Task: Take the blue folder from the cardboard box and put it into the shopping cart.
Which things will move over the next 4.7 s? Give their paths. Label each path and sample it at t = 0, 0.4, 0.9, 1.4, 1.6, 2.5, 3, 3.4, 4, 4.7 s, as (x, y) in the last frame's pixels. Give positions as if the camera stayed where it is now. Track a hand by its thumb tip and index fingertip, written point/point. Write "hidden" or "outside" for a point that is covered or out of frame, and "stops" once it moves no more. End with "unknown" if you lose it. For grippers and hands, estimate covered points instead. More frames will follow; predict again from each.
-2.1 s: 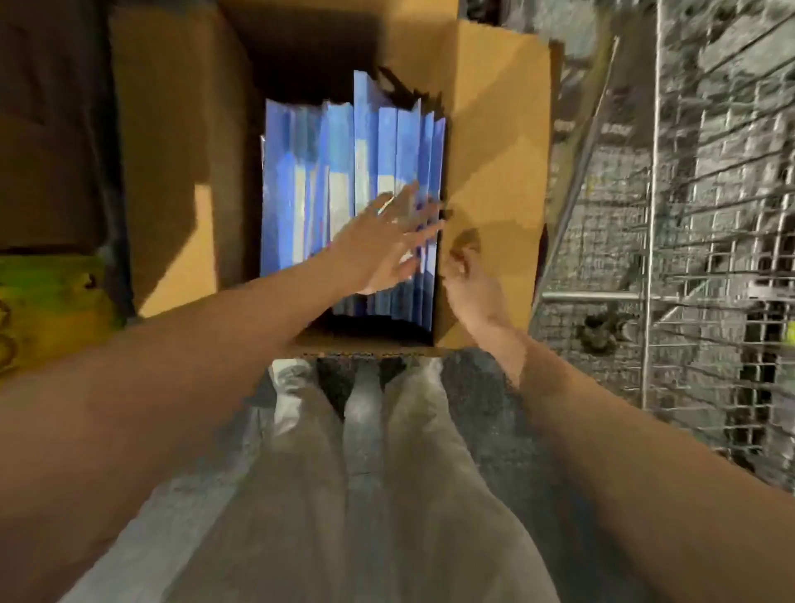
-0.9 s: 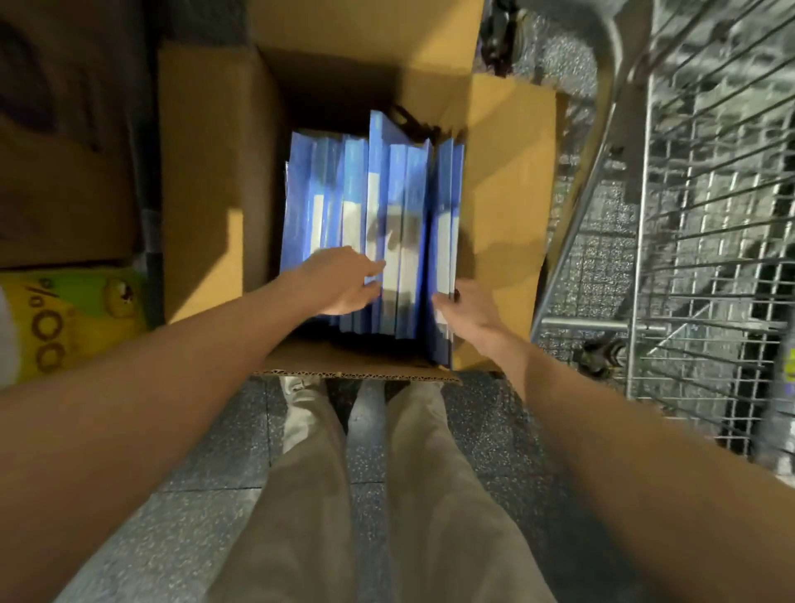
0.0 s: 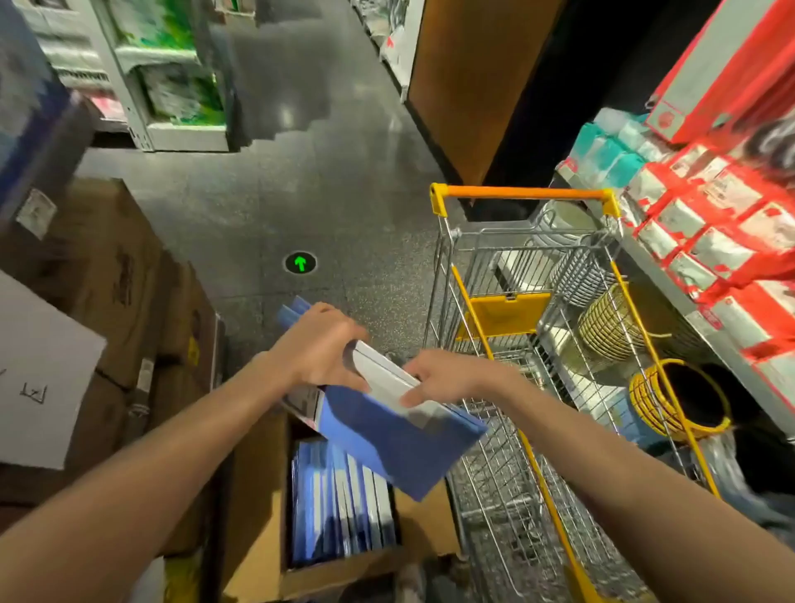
bunch of blue A4 folders: (379, 404) (440, 382) (640, 359) (637, 384) (594, 379) (514, 415) (509, 421) stops
left hand: (365, 395)/(352, 356) (484, 360)/(430, 347) (697, 329)/(638, 374) (691, 375)/(650, 389) (618, 358)/(593, 378) (528, 388)/(524, 412) (539, 405)/(535, 419) (591, 429)/(583, 429) (558, 537)/(564, 534) (373, 506)/(375, 503)
right hand: (405, 401)/(413, 396) (538, 352)/(537, 292) (777, 423)/(778, 409) (789, 426)/(769, 445) (718, 405)/(726, 433) (589, 411)/(585, 416) (594, 428)/(593, 429) (641, 454)/(632, 451) (627, 536)/(619, 548) (428, 507)/(425, 517)

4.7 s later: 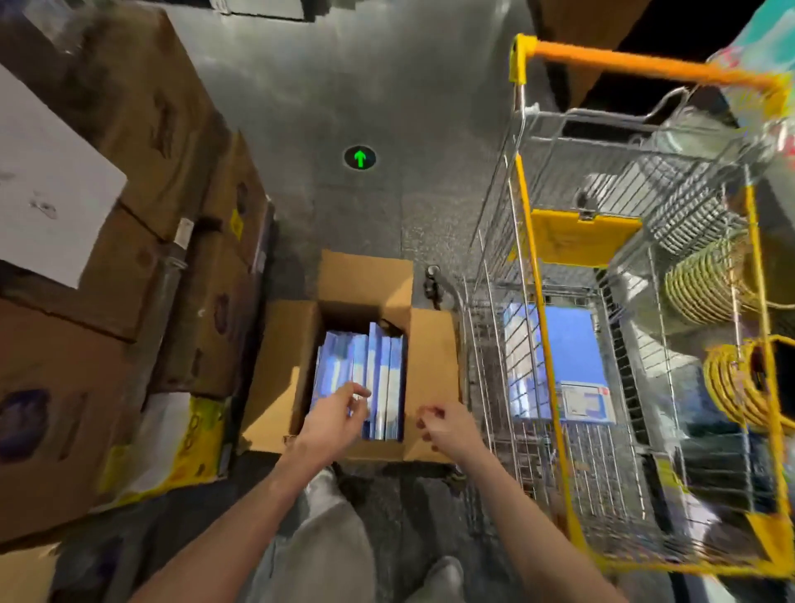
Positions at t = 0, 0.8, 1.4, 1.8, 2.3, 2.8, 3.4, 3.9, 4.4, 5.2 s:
bunch of blue A4 folders: (395, 385) (395, 385) (390, 381) (390, 384) (405, 372) (413, 349) (462, 349) (438, 489) (625, 453) outside
left hand: (363, 397)/(368, 395) (368, 417)/(372, 394) (362, 413)/(372, 390) (357, 417)/(368, 392) (374, 416)/(376, 393) (389, 356)/(388, 312) (500, 346)/(519, 237) outside/(407, 493) outside/(635, 523) outside
right hand: (420, 413)/(416, 422) (394, 405)/(396, 407) (381, 403)/(395, 400) (376, 412)/(391, 407) (396, 397)/(402, 400) (421, 374)/(429, 383) (527, 351)/(556, 344) (561, 559)/(583, 512) outside outside

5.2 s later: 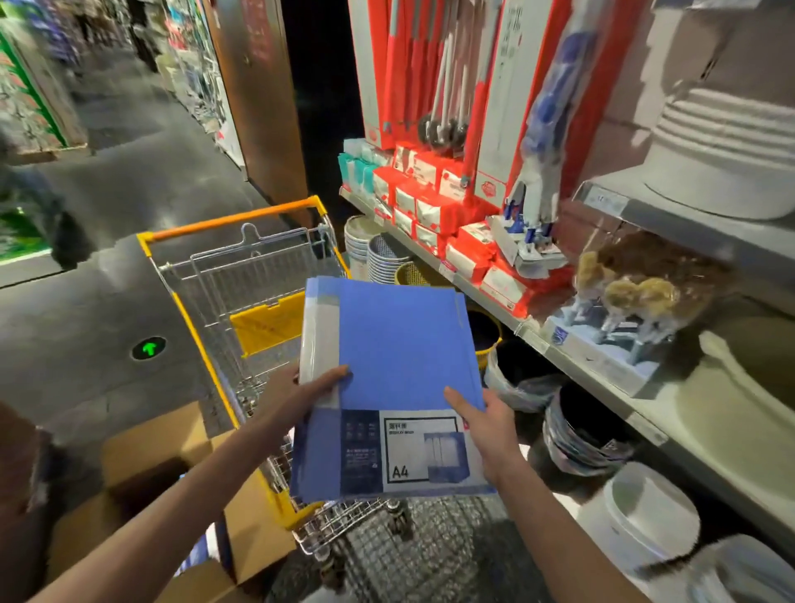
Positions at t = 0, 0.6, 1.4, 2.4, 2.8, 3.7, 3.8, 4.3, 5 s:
bunch of blue A4 folders: (389, 388) (332, 386) (332, 402) stops
left hand: (352, 373)/(336, 374) (280, 347)/(275, 360) (314, 363)/(302, 382) (280, 384)/(285, 390) (184, 490)/(196, 489) (19, 570)/(30, 567) (31, 562)/(42, 561) (126, 546)/(133, 536) (176, 558)/(182, 532)
right hand: (450, 394)/(454, 397) (359, 344)/(364, 346) (349, 361)/(348, 362) (314, 413)/(309, 413) (236, 483)/(233, 485) (40, 557)/(52, 567) (60, 547)/(70, 553) (162, 528)/(183, 516) (193, 546)/(221, 521)

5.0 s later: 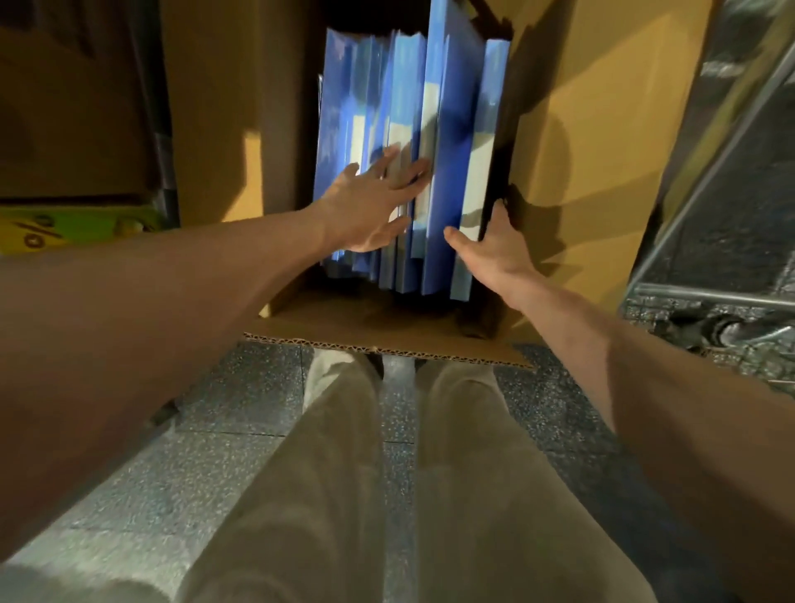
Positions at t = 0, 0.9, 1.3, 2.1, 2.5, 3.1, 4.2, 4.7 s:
bunch of blue A4 folders: (479, 172) (454, 166) (500, 182) hidden hidden hidden hidden hidden
right hand: (447, 227)/(499, 197) (429, 227)/(480, 190) (477, 229)/(500, 212) unknown

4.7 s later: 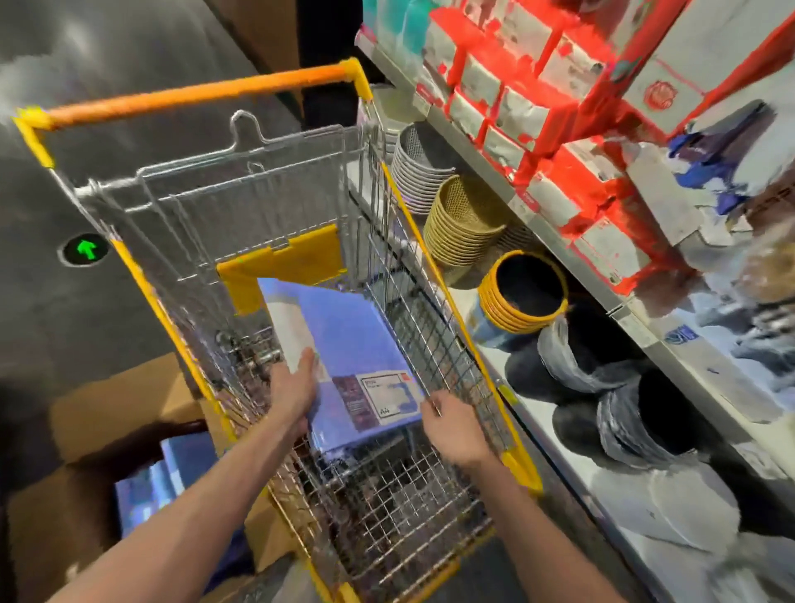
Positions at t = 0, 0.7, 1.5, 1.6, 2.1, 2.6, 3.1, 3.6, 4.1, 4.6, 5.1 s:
bunch of blue A4 folders: (190, 463) (190, 463) (190, 463) (190, 463) (190, 463) (190, 463) (190, 463) (206, 484) (222, 474) (224, 476) (139, 512)
left hand: (314, 347)/(312, 364) (342, 362)/(346, 369) outside outside outside outside (164, 591)/(159, 555) (185, 590)/(175, 547) (187, 591)/(178, 547) (180, 571)/(173, 540) (68, 557)/(38, 522)
right hand: (428, 402)/(429, 407) (429, 407)/(426, 420) outside outside outside (82, 584)/(98, 583) (170, 542)/(190, 526) (169, 536)/(199, 505) (195, 521)/(217, 487) (201, 516)/(215, 502) (114, 525)/(128, 533)

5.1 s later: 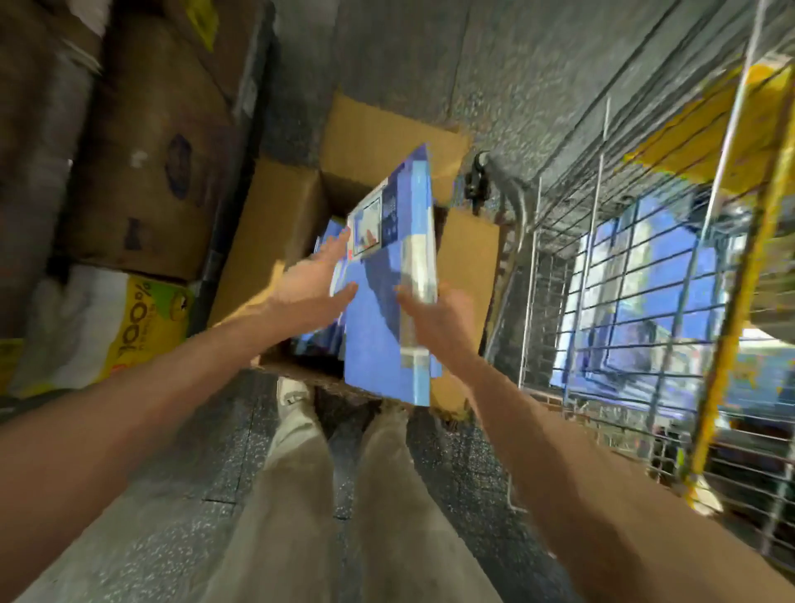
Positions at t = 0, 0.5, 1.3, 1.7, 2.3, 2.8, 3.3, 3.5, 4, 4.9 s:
bunch of blue A4 folders: (391, 283) (366, 321) (563, 445) outside outside outside (769, 324) (716, 303) (682, 324) (682, 324)
left hand: (353, 281)/(346, 224) (320, 305)/(344, 132) unknown
right hand: (400, 287)/(416, 309) (314, 325)/(413, 326) unknown

